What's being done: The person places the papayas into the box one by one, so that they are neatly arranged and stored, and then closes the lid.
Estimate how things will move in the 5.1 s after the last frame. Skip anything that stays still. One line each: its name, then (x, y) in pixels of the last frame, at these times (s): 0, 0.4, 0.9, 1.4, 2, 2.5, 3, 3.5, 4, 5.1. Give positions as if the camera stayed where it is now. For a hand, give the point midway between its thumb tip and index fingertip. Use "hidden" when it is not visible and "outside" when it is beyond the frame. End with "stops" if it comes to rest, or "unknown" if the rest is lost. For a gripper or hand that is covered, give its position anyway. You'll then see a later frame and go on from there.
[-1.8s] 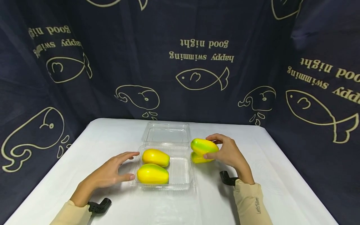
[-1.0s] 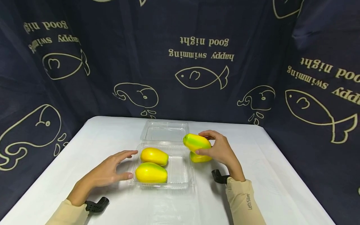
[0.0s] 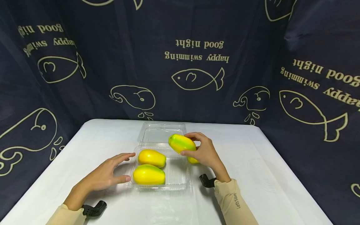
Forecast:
yellow-green papaya: (182, 144) (176, 148) (174, 150) (173, 151) (172, 153) stops
right hand: (183, 145) (178, 148) (174, 150) (173, 152) (173, 154) (173, 154) (173, 154) (173, 154) (173, 152) (189, 140)

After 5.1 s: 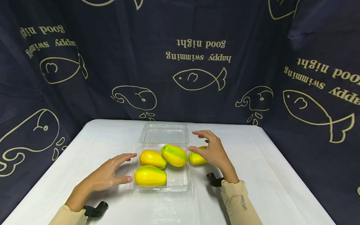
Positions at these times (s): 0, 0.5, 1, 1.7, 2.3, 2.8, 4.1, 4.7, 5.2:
right hand: (191, 141) (198, 139) (202, 143) (201, 146) (198, 149) (197, 152) stops

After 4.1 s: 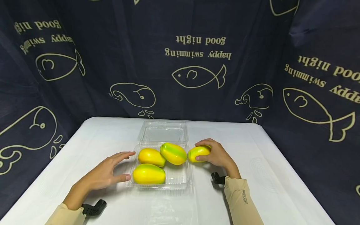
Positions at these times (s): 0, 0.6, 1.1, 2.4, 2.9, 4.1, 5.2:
yellow-green papaya: (199, 154) (199, 154) (200, 154) (205, 146) (205, 144) (194, 144) (180, 151)
right hand: (196, 153) (196, 153) (197, 152) (204, 143) (204, 141) (192, 142) (177, 151)

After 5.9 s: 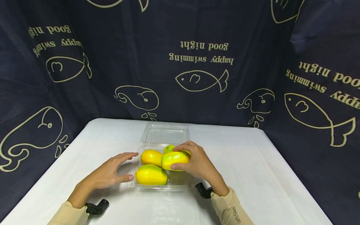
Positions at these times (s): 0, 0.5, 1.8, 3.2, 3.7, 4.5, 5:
yellow-green papaya: (175, 161) (174, 165) (174, 174) stops
right hand: (172, 160) (172, 164) (175, 175) (178, 158) (184, 149) (190, 145) (189, 146)

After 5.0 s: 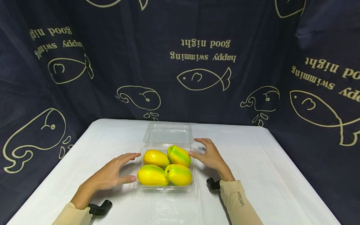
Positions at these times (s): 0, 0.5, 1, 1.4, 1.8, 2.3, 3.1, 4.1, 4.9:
clear plastic box lid: (168, 134) (168, 134) (168, 134) (168, 133) (169, 128) (168, 126) (168, 124) (166, 128) (164, 132)
right hand: (192, 146) (192, 147) (192, 147) (191, 146) (191, 146) (191, 145) (192, 139) (199, 131) (198, 137)

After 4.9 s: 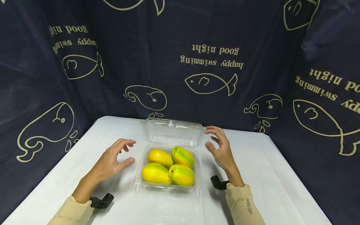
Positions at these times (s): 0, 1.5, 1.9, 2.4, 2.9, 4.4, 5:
clear plastic box lid: (173, 131) (171, 146) (171, 149) (171, 152) (170, 154) (170, 160) (169, 162)
left hand: (134, 152) (138, 152) (138, 154) (137, 157) (137, 160) (137, 167) (137, 170)
right hand: (205, 137) (207, 160) (206, 163) (206, 165) (205, 167) (201, 176) (199, 179)

